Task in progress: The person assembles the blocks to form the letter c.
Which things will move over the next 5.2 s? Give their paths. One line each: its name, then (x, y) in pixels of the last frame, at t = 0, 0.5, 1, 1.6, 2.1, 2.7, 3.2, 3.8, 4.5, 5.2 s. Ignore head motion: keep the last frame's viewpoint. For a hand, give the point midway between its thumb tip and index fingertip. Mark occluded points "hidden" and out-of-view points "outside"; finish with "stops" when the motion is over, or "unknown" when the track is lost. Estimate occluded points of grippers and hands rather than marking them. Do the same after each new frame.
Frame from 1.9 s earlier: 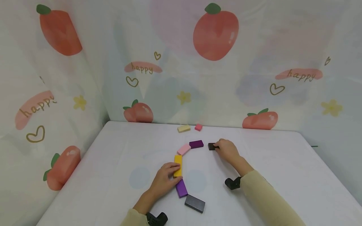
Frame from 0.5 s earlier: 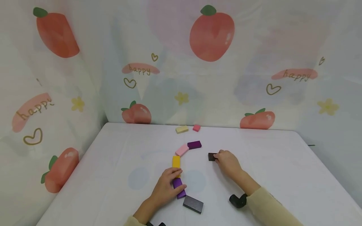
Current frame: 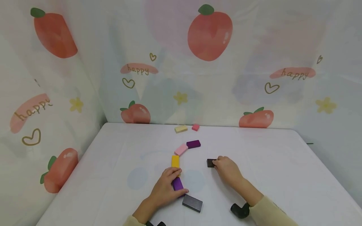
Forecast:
black rectangular block: (212, 163) (212, 166) (212, 173) (212, 186) (212, 196) (211, 201) (210, 203) stops
right hand: (220, 166) (220, 169) (221, 176) (221, 188) (220, 197) (220, 201) (220, 204) stops

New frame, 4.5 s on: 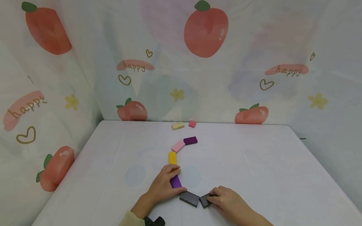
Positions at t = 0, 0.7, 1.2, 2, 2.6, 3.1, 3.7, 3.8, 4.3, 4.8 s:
right hand: (216, 201) (215, 200) (215, 199) (215, 198) (215, 198) (216, 198) (213, 174) (212, 168) (203, 150) (195, 134)

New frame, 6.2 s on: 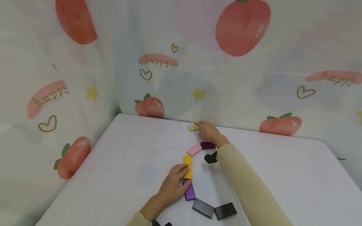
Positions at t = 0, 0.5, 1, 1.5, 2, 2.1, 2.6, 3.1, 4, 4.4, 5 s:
cream rectangular block: (195, 127) (194, 128) (202, 133) (215, 135) (224, 139) (224, 140) (224, 143) (224, 144) stops
right hand: (203, 128) (200, 129) (208, 133) (221, 136) (230, 140) (231, 141) (232, 145) (230, 146) stops

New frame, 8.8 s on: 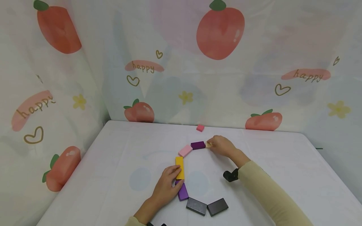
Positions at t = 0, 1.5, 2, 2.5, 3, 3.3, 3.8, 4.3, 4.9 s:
small coral pink square block: (200, 127) (200, 128) (200, 128) (199, 129) (205, 130) (214, 132) (223, 136) (228, 143) (230, 152)
right hand: (215, 145) (207, 130) (206, 130) (205, 129) (212, 130) (220, 132) (229, 137) (233, 144) (236, 154)

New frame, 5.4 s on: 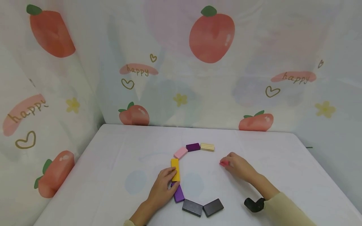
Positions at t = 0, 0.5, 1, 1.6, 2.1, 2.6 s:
small coral pink square block: (224, 163) (222, 173) (222, 181) (221, 190) (222, 194) hidden
right hand: (228, 165) (227, 175) (227, 184) (226, 193) (226, 197) unknown

